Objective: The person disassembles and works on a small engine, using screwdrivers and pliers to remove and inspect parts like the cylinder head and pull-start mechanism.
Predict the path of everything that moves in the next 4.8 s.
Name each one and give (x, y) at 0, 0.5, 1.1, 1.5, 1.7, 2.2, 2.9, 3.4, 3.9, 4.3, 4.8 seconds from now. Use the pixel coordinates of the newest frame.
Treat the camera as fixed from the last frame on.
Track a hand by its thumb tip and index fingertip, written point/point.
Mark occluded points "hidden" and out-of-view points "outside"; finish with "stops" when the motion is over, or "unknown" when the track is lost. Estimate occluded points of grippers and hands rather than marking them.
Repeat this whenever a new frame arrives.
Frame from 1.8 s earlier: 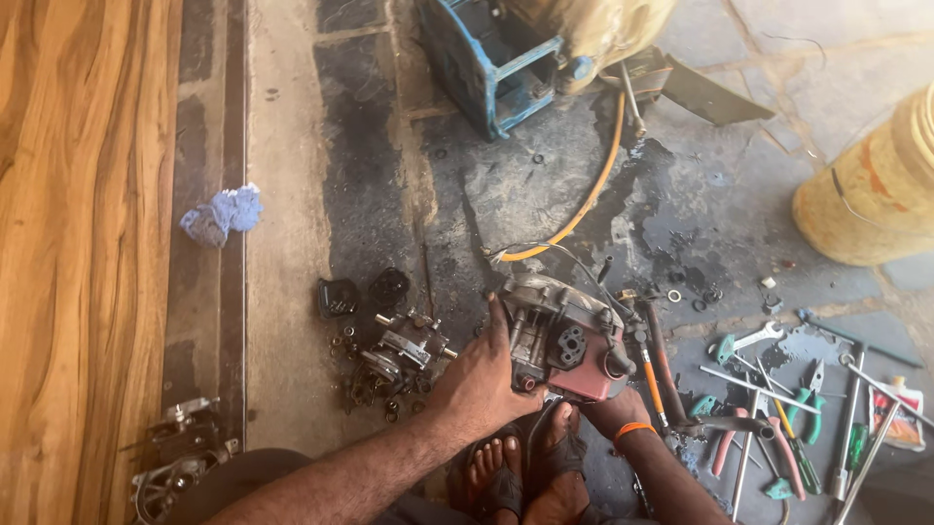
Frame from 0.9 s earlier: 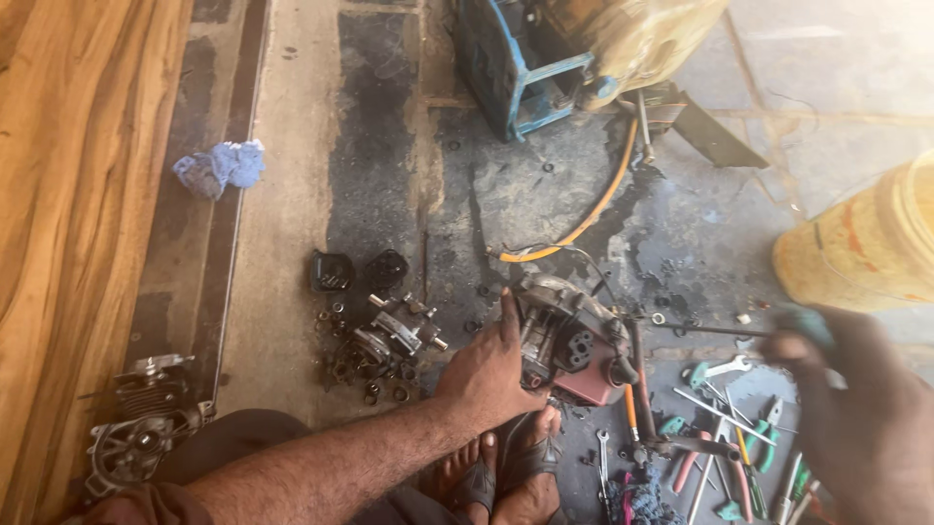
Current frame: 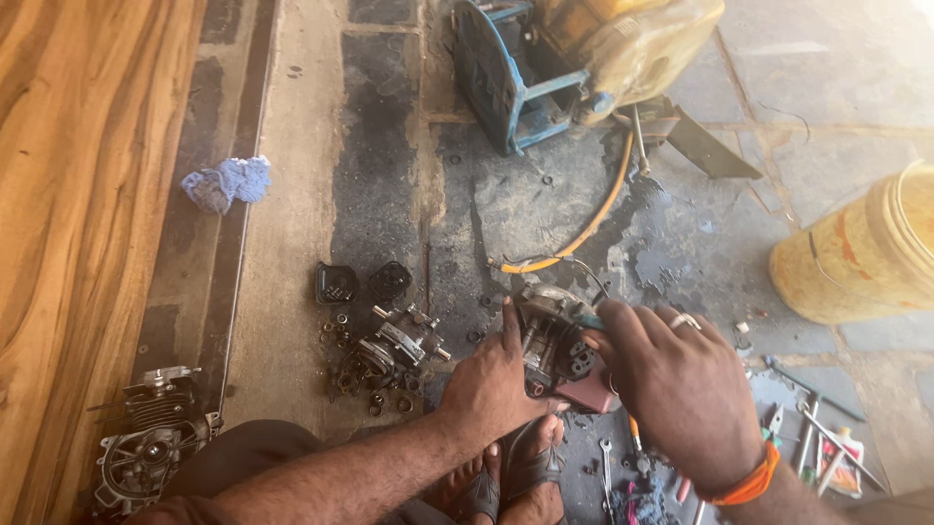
small engine with red cover: (560, 344) (552, 342) (560, 341) (558, 340) (552, 337) (549, 340) (567, 351) (565, 360) (560, 365) (548, 354) (548, 348)
teal T-handle driver: (591, 321) (600, 317) (596, 297) (609, 297) (604, 307) (612, 313) (643, 302) (599, 317) (591, 324) (593, 328) (603, 315)
right hand: (596, 344)/(614, 315) (592, 328)/(620, 344) (597, 326)/(595, 305) (596, 312)/(578, 300) (593, 317)/(579, 302) (586, 304)/(587, 287) (636, 305)/(618, 298) (598, 331)/(570, 335) (594, 348)/(556, 352) (582, 333)/(566, 334) (585, 308)/(576, 310)

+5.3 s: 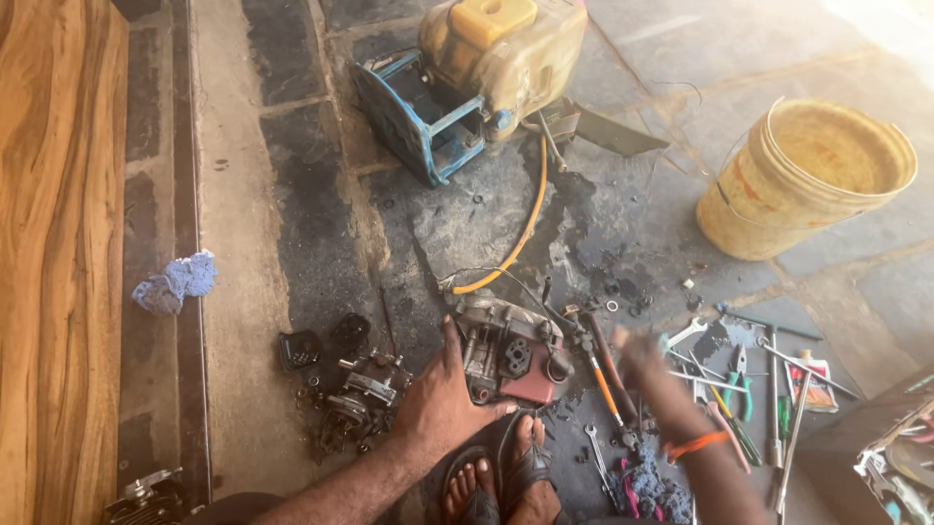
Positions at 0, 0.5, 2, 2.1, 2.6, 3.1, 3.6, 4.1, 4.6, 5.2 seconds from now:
small engine with red cover: (511, 350) (512, 349) (506, 362) (508, 364) (510, 366) (502, 361) (493, 350) (500, 405) (521, 410) (529, 410)
teal T-handle driver: (568, 401) (596, 450) stops
left hand: (511, 411)/(439, 316) (508, 402)/(439, 314) (497, 321)/(466, 345) (504, 318)/(462, 333) (512, 349)/(458, 301) (506, 345)/(462, 288) (448, 312)/(460, 311) (470, 356)/(478, 383) (484, 357)/(494, 387) (492, 349)/(504, 383)
right hand: (622, 330)/(624, 330) (603, 414)/(615, 396) (543, 328)/(539, 333) (543, 329)/(534, 338) (545, 345)/(544, 342) (536, 350)/(538, 336) (586, 342)/(573, 303) (543, 419)/(530, 346) (559, 420)/(548, 336) (570, 411)/(563, 338)

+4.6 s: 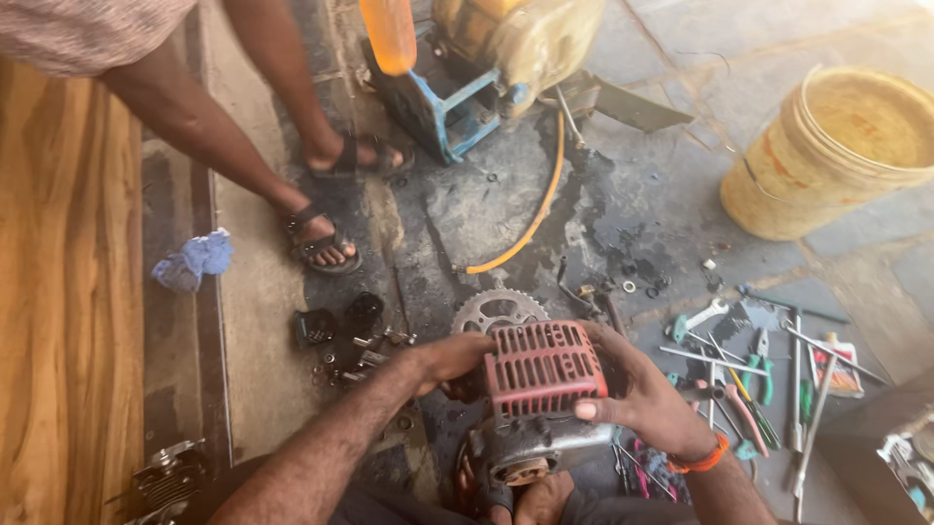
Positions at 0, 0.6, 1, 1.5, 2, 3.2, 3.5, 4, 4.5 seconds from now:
small engine with red cover: (537, 397) (545, 397) (546, 390) (524, 345) (508, 330) (514, 328) (507, 313) (508, 316) (459, 326)
left hand: (501, 341)/(510, 372) (510, 334)/(520, 368) (519, 328)/(514, 352) (497, 295)/(486, 312) (492, 339)/(469, 342) (492, 322)/(465, 302) (532, 355)/(435, 311) (512, 348)/(457, 291) (405, 285)/(436, 294)
right hand: (577, 409)/(568, 324) (589, 400)/(584, 326) (588, 418)/(571, 326) (567, 368)/(550, 293) (542, 347)/(543, 286) (525, 327)/(552, 285) (509, 326)/(545, 290) (545, 299)/(549, 290) (534, 326)/(502, 315)

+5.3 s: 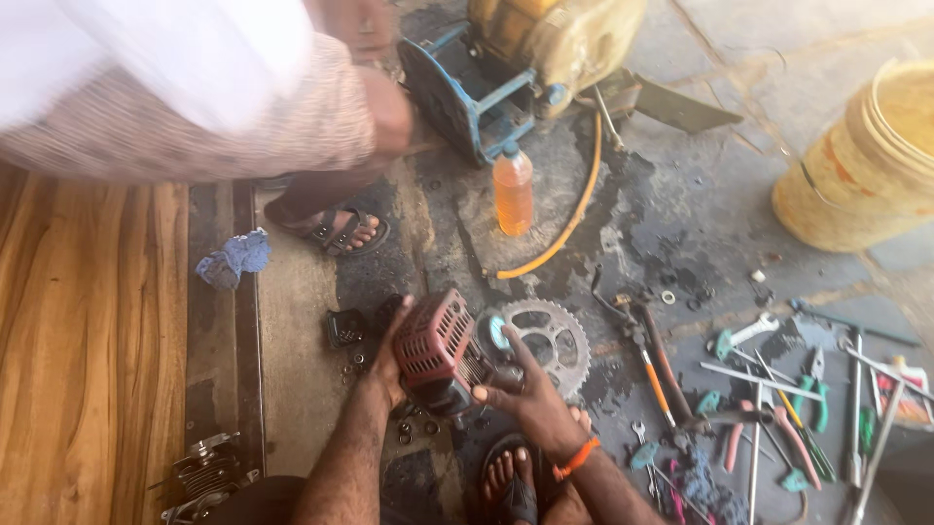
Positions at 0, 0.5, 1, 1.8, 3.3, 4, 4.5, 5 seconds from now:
small engine with red cover: (450, 350) (497, 333) (529, 340) (532, 319) (547, 323) stops
left hand: (401, 302)/(437, 313) (449, 269)/(489, 292) (477, 275)/(497, 304) (568, 316)/(530, 274) (545, 292)/(533, 276) (540, 305)/(518, 280) (524, 293)/(510, 276) (529, 299)/(505, 285)
right hand: (476, 391)/(505, 323) (548, 349)/(545, 318) (577, 323)/(556, 340) (536, 356)/(560, 347) (613, 298)/(592, 323) (605, 333)/(588, 269) (588, 371)/(580, 287) (593, 372)/(593, 290)

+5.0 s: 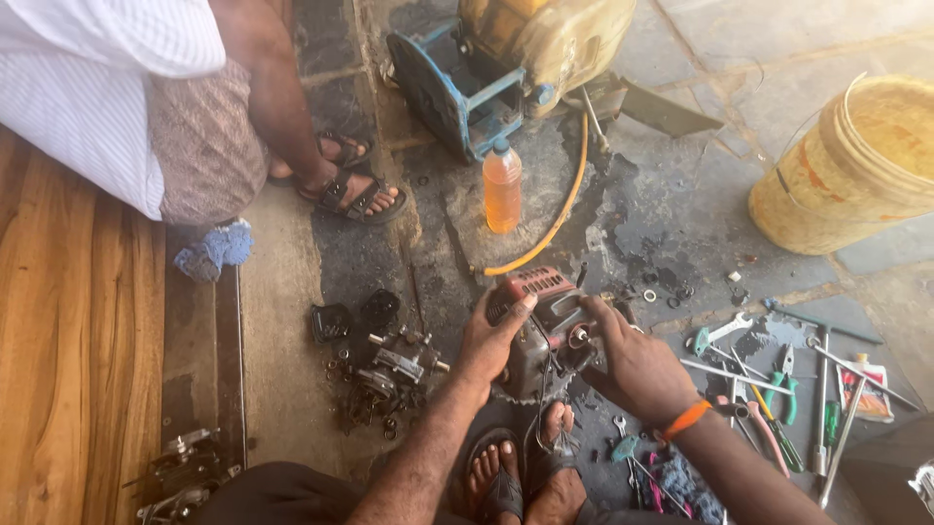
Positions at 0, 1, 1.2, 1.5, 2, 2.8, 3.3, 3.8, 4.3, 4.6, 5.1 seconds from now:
pink-handled pliers: (746, 414) (746, 414) (746, 414) (746, 414) (746, 414) (746, 414) (733, 425) (771, 431) (733, 465) (615, 442) (605, 421)
left hand: (530, 303)/(502, 288) (518, 292)/(507, 278) (530, 292)/(510, 274) (549, 296)/(491, 272) (565, 341)/(503, 295) (559, 356)/(524, 295) (559, 375)/(524, 292) (542, 399)/(534, 296) (546, 389)/(529, 294) (541, 394)/(538, 299) (541, 396)/(536, 301)
right hand: (590, 378)/(592, 297) (576, 341)/(589, 283) (591, 333)/(596, 289) (610, 319)/(575, 306) (600, 345)/(568, 344) (691, 440)/(732, 441) (706, 423)/(706, 439) (777, 440)/(767, 441) (736, 477)/(717, 428) (598, 486)/(552, 465) (581, 471)/(554, 466)

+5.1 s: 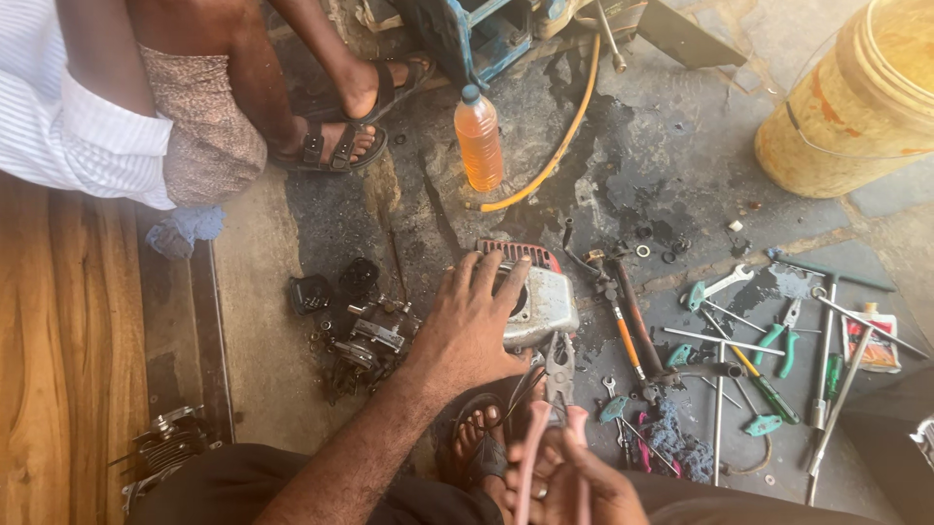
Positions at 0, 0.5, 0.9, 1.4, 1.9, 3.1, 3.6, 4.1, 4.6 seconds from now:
small engine with red cover: (525, 296) (524, 292) (522, 292) (538, 297) (523, 296) (523, 293) (510, 282) (511, 281) (519, 286)
pink-handled pliers: (558, 413) (549, 400) (561, 396) (619, 407) (639, 409) (636, 419) stops
green-handled screwdriver with yellow shaft: (757, 378) (757, 378) (757, 378) (757, 378) (757, 378) (829, 433) (572, 310) (556, 310) (567, 305)
left hand: (525, 360)/(518, 259) (523, 359)/(515, 259) (522, 363)/(513, 260) (535, 382)/(541, 269) (537, 361)/(520, 255) (574, 335)/(575, 281) (582, 328)/(592, 308) (582, 326)/(586, 306) (563, 352)/(561, 289)
right hand: (567, 435)/(539, 429) (567, 408)/(507, 419) (565, 428)/(541, 423) (642, 440)/(597, 450) (625, 428)/(638, 412) (823, 385)/(823, 380) (670, 239)/(680, 222) (666, 245)/(677, 230) (627, 259)/(670, 224)

